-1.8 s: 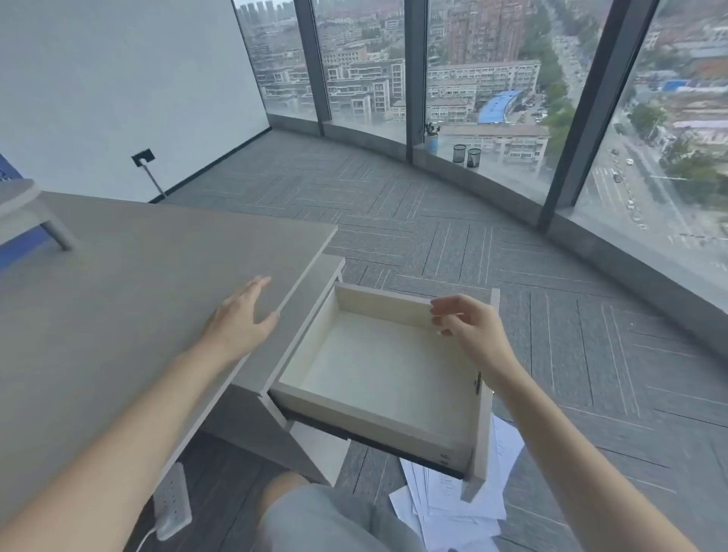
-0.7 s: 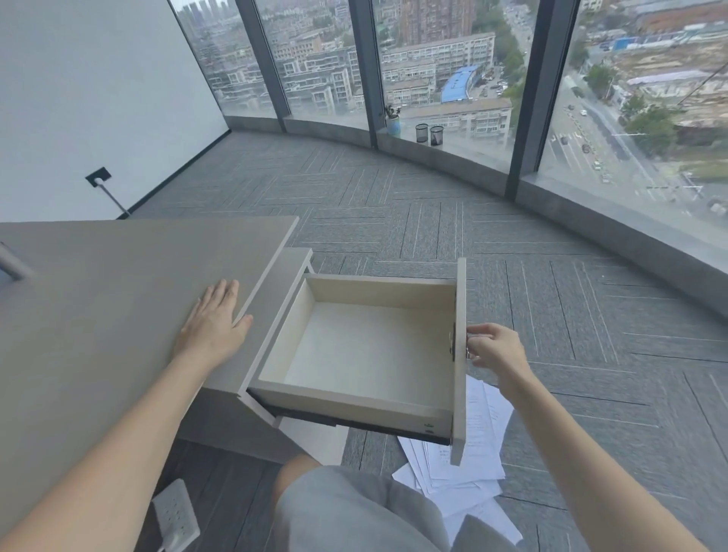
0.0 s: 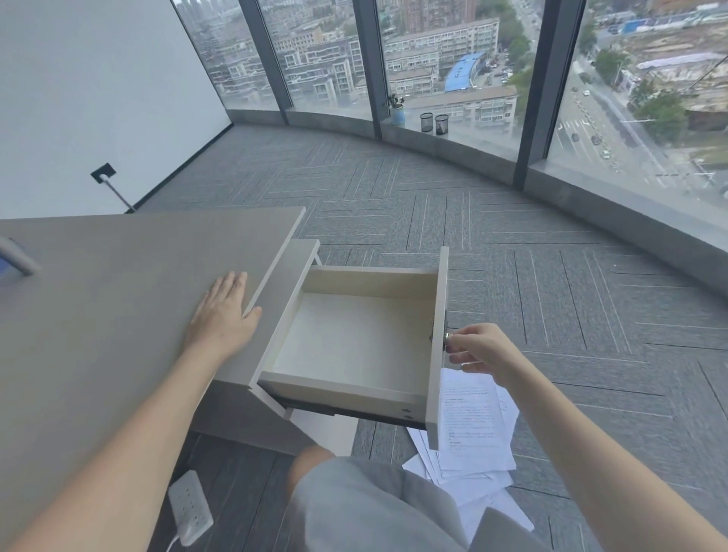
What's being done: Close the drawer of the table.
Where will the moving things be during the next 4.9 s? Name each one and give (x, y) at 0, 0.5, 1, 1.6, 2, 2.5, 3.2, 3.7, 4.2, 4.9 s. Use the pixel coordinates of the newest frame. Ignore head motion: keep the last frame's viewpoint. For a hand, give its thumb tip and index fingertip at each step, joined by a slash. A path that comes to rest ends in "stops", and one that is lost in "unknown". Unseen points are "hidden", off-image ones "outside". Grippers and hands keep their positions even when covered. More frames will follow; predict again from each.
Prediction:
light wood drawer: (359, 344) (338, 339) (327, 338) (312, 331) (303, 327) stops
left hand: (255, 304)/(238, 270) (255, 304)/(238, 269) (253, 304)/(238, 268) (253, 305)/(238, 268) (253, 304)/(238, 266) (254, 305)/(238, 267) (253, 305)/(239, 268) (251, 306)/(238, 267) (253, 303)/(246, 278) (359, 298)/(369, 283)
right hand: (449, 342)/(448, 345) (405, 340)/(405, 342) (363, 337)/(362, 339) (325, 334)/(324, 341) (310, 331)/(309, 340) (305, 332)/(302, 336) (308, 327)/(308, 335) (319, 335)/(309, 327) (309, 319)/(316, 317) (424, 306)/(425, 318)

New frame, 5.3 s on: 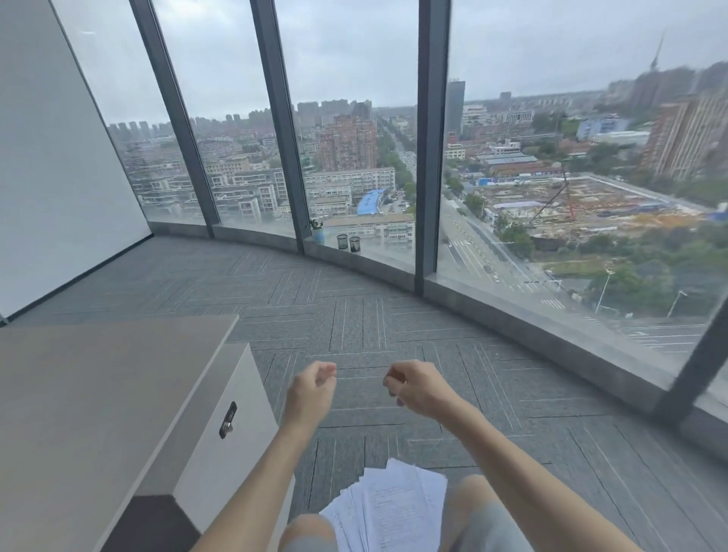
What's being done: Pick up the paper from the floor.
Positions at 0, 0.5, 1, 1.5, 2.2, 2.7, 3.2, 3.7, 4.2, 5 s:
stack of printed white papers: (389, 506) (389, 506) (389, 506) (389, 506) (389, 506) (389, 506) (380, 516) (375, 514) (367, 514) (373, 516)
left hand: (331, 378)/(337, 369) (367, 380)/(371, 374) (376, 397)/(381, 392) (348, 418)/(351, 414) (347, 502)/(350, 499) outside outside outside (330, 528)/(344, 540) outside/(355, 545)
right hand: (389, 379)/(389, 390) (424, 388)/(423, 395) (430, 395)/(429, 400) (397, 401)/(397, 408) (397, 453)/(394, 456) (417, 518)/(414, 519) (422, 526)/(438, 521) (425, 534)/(427, 525) outside (413, 547)/(414, 551)

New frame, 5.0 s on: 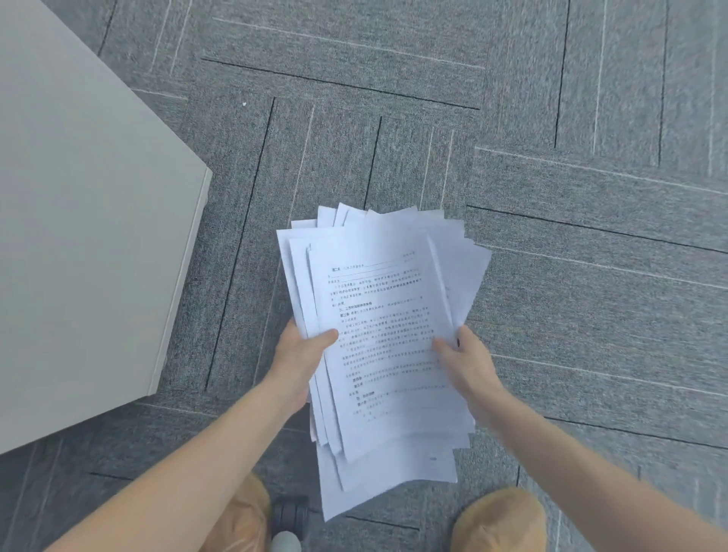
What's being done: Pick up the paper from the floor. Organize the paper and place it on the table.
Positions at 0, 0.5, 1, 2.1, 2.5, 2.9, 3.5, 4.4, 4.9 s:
stack of printed white papers: (381, 347) (398, 274) hidden hidden hidden hidden hidden hidden hidden
left hand: (335, 335)/(327, 314) (305, 227)/(309, 208) unknown
right hand: (438, 342)/(437, 346) (478, 251)/(482, 220) unknown

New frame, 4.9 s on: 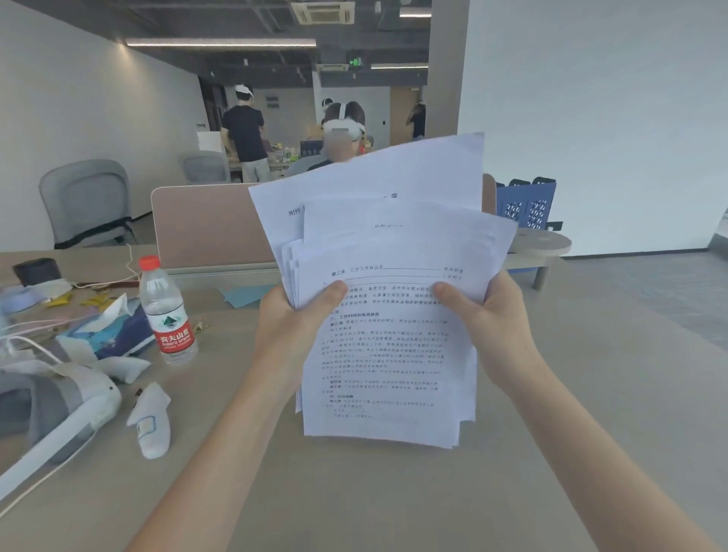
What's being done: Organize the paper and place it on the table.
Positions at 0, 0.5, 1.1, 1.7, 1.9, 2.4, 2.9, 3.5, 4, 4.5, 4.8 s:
stack of printed white papers: (384, 302) (374, 330) (370, 301) (374, 331) (377, 329) (375, 322) (371, 326) (398, 331) (493, 361) (555, 351) (567, 347)
left hand: (344, 286)/(339, 273) (339, 335)/(338, 327) (330, 314)/(333, 311) (342, 338)/(341, 326) (345, 336)/(347, 331) (345, 350)/(345, 345) (347, 355)/(347, 347) (367, 345)/(376, 348) (452, 349)/(454, 351) (516, 346)/(499, 313) (527, 336)/(530, 339)
right hand: (437, 286)/(444, 267) (426, 302)/(434, 277) (420, 320)/(430, 301) (412, 322)/(423, 303) (413, 326)/(420, 310) (413, 344)/(415, 333) (421, 331)/(417, 326) (450, 343)/(450, 345) (561, 373)/(541, 372) (619, 367)/(598, 354) (630, 351)/(610, 344)

